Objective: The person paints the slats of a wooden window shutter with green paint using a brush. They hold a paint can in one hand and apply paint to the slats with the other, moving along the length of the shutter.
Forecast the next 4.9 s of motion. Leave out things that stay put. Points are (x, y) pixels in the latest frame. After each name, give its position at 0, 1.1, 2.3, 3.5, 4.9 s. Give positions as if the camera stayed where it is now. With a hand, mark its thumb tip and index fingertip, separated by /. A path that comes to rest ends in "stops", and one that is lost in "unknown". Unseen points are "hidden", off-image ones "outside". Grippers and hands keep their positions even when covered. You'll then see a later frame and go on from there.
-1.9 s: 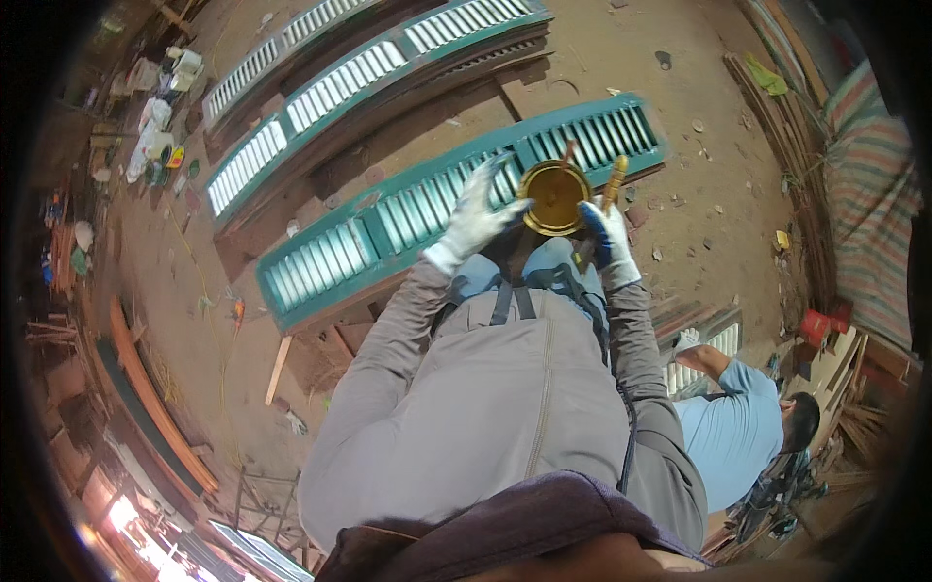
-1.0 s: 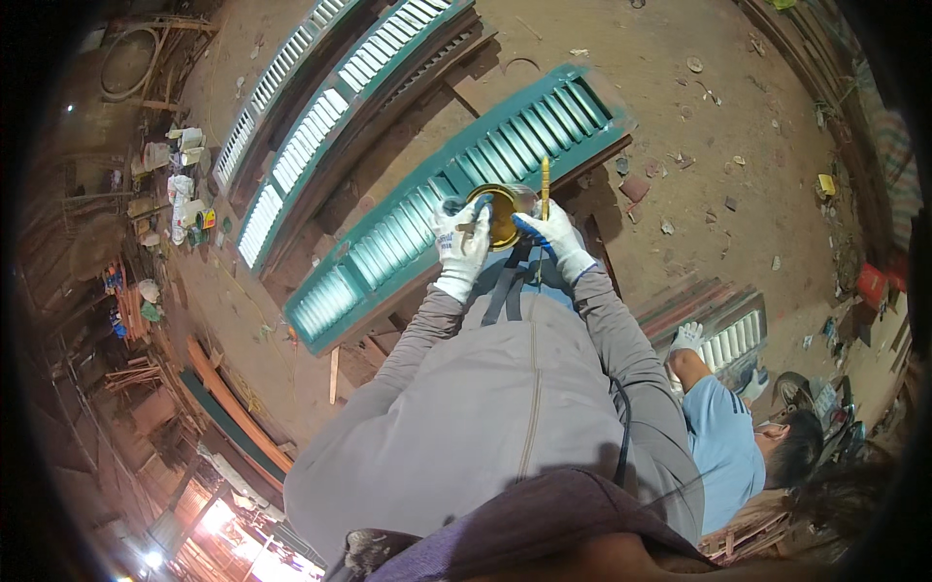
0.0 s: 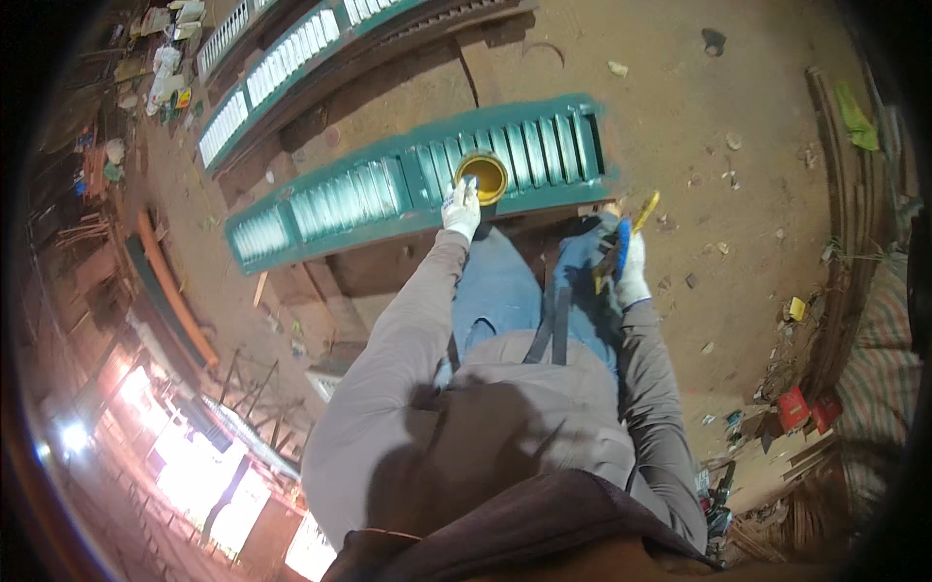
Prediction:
wooden stir stick: hidden hidden (472, 216) (495, 200) (495, 200)
putty knife with yellow handle: (628, 237) (586, 204) (554, 201) (637, 127) (648, 237)
left hand: (474, 193)/(470, 180) (497, 176)/(498, 175) (477, 201)/(476, 196) (513, 189)/(529, 199) (516, 180)/(524, 195)
right hand: (622, 219)/(613, 219) (568, 210)/(575, 202) (541, 225)/(535, 207) (632, 121)/(620, 112) (644, 226)/(633, 214)

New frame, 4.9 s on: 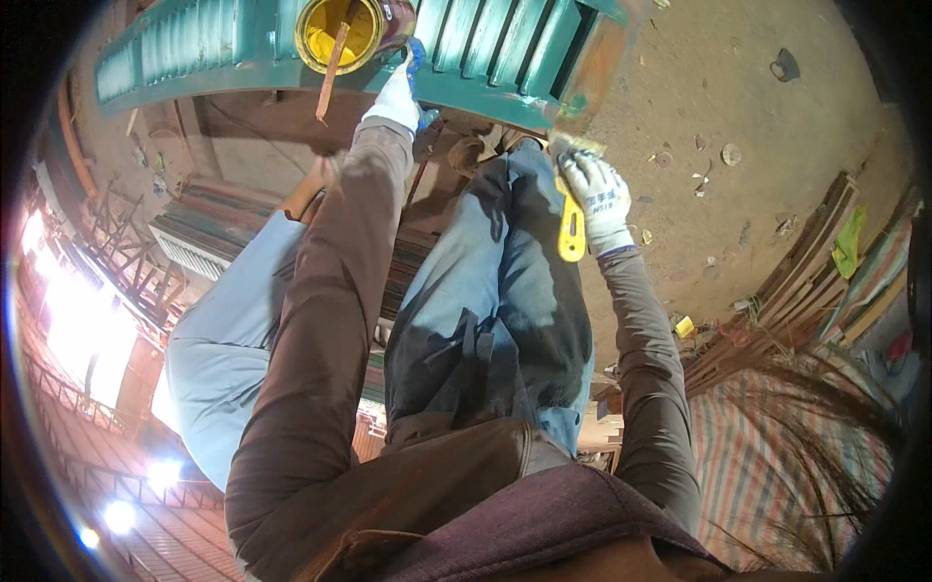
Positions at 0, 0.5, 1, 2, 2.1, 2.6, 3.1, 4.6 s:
putty knife with yellow handle: (571, 201) (562, 194) (565, 216) (651, 124) (675, 82) (711, 62) outside outside
left hand: (413, 40)/(423, 63) (415, 36)/(413, 57) (402, 44)/(407, 63) (437, 45)/(429, 70) (440, 48)/(433, 74) (442, 58)/(419, 93) (437, 91)/(399, 133) (443, 49)/(408, 112)
right hand: (572, 183)/(565, 160) (567, 178)/(556, 155) (569, 199)/(559, 176) (629, 113)/(623, 93) (653, 72)/(649, 54) (688, 41)/(667, 32) outside outside

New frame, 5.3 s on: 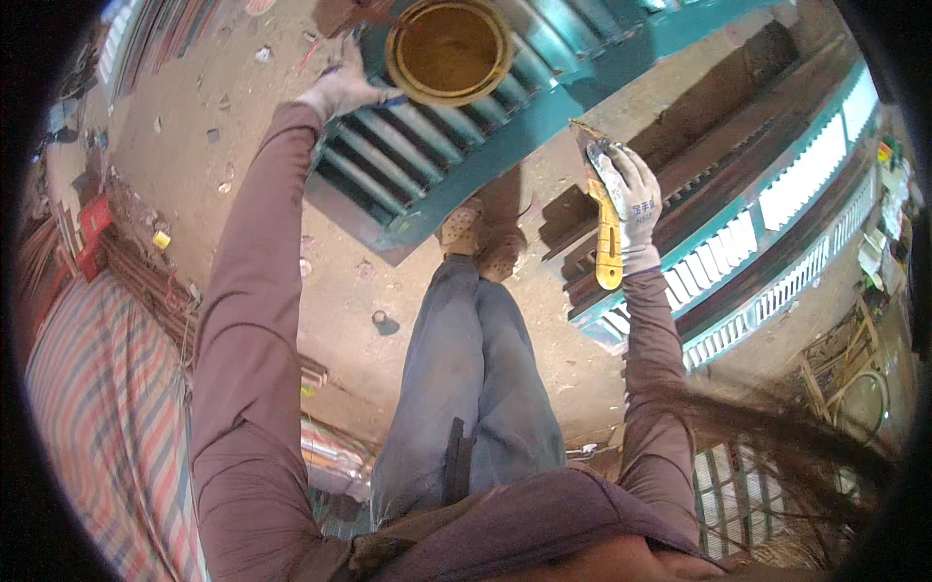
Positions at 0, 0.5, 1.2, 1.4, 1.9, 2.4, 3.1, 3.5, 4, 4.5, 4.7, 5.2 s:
putty knife with yellow handle: (603, 207) (674, 134) (685, 102) (678, 115) (697, 115) (700, 137) (712, 118) (736, 15) (811, 21) hidden (834, 82) (829, 50)
left hand: (389, 93)/(358, 53) (378, 99)/(375, 76) (351, 151)/(344, 142) (353, 149)/(344, 135) (354, 142)/(337, 114) (355, 133)/(329, 94) (394, 132)/(343, 73) (506, 180)/(469, 170) outside (674, 14)/outside outside outside
right hand: (598, 175)/(599, 154) (677, 109)/(665, 80) (676, 83)/(661, 55) (669, 95)/(652, 74) (691, 99)/(677, 76) (689, 118)/(672, 96) (691, 91)/(672, 67) outside outside unknown

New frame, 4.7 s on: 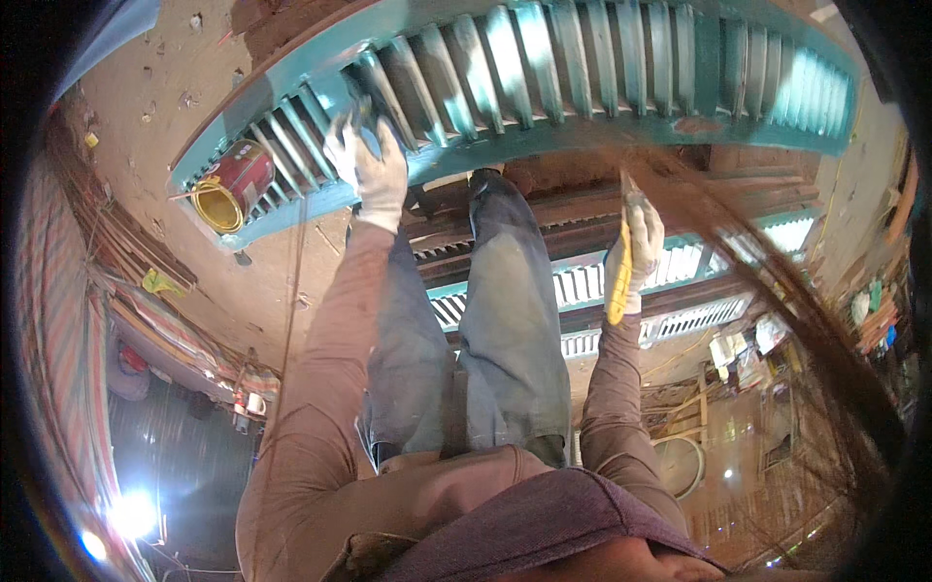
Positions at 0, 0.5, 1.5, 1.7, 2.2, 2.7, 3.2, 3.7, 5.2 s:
putty knife with yellow handle: (623, 247) (681, 204) (677, 210) (689, 177) (675, 194) (690, 200) (700, 210) (658, 204) (738, 50)
left hand: (382, 126)/(360, 106) outside outside outside outside outside outside outside (488, 7)/outside
right hand: (623, 218)/(632, 201) (685, 181)/(696, 165) (678, 184)/(682, 165) (694, 159)/(703, 142) (681, 172)/(686, 151) (686, 175)/(686, 157) (688, 190)/(692, 173) (664, 186)/(667, 163) (726, 28)/(703, 9)

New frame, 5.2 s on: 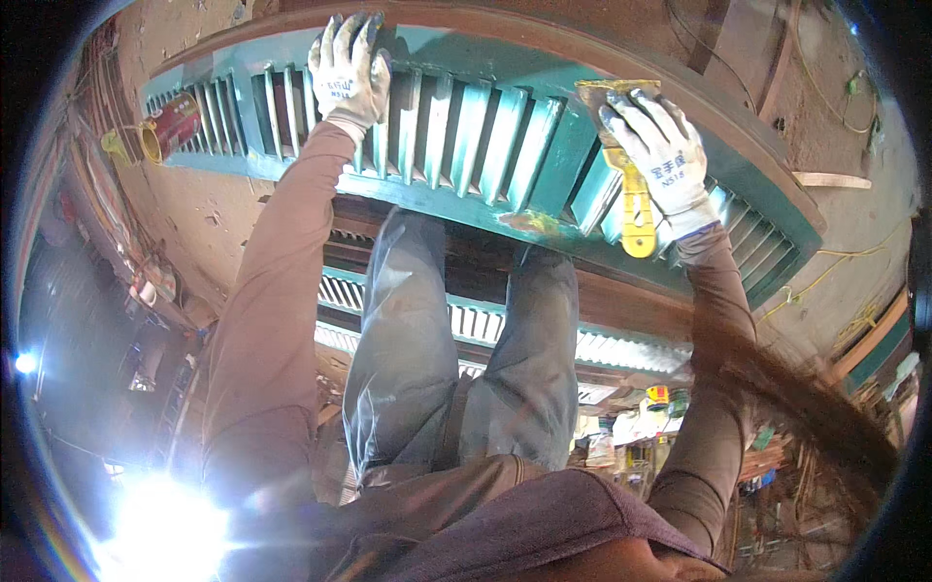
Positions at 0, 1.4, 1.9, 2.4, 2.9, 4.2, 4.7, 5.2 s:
putty knife with yellow handle: (629, 169) (732, 173) (719, 160) (698, 148) (724, 127) (716, 175) (544, 28) (281, 57)
left hand: (382, 52)/(374, 17) (397, 58)/(368, 25) (393, 64)/(362, 33) (395, 57)/(369, 23) (392, 61)/(365, 28) (417, 58)/(388, 29) (433, 69)/(417, 42) (424, 77)/(423, 44)
right hand: (632, 142)/(608, 112) (712, 142)/(699, 124) (703, 132)/(685, 128) (675, 117)/(651, 111) (698, 104)/(672, 88) (687, 188)/(665, 178) (521, 68)/(511, 39) (279, 44)/(253, 59)

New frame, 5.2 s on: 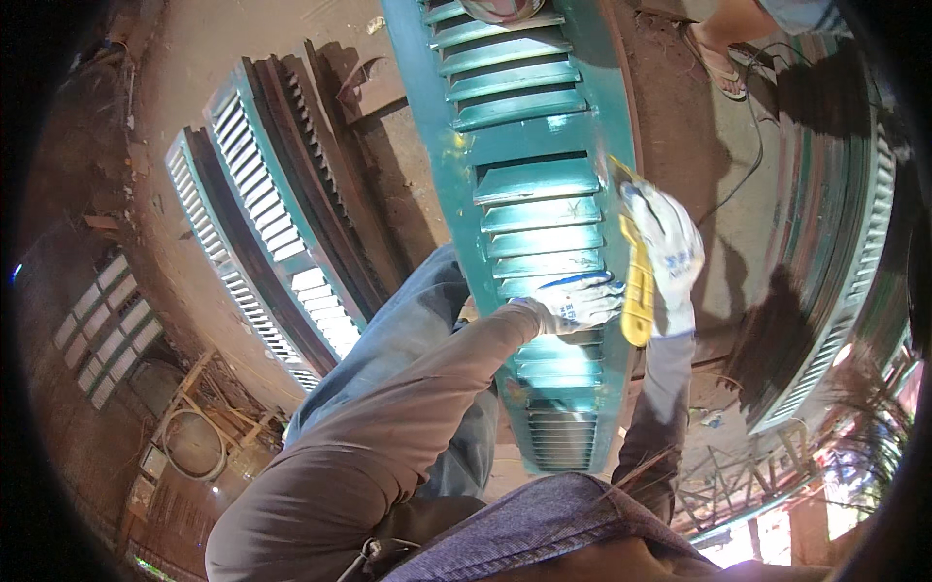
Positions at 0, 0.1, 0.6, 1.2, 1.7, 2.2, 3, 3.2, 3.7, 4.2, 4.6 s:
putty knife with yellow handle: (633, 255) (623, 222) (638, 238) (629, 199) (634, 201) (622, 249) outside outside outside outside outside
left hand: (597, 317)/(620, 310) (595, 322)/(619, 315) (595, 321)/(618, 314) (577, 326)/(597, 317) (456, 43)/(425, 25) (484, 51)/(457, 21) (513, 64)/(467, 31) (516, 68)/(473, 34) (520, 67)/(484, 37) (520, 70)/(485, 40) (521, 71)/(473, 36)
right hand: (639, 225)/(631, 196) (631, 192)/(615, 167) (636, 203)/(620, 185) (628, 168)/(615, 150) (639, 176)/(630, 150) (625, 219)/(609, 193) outside outside outside outside outside

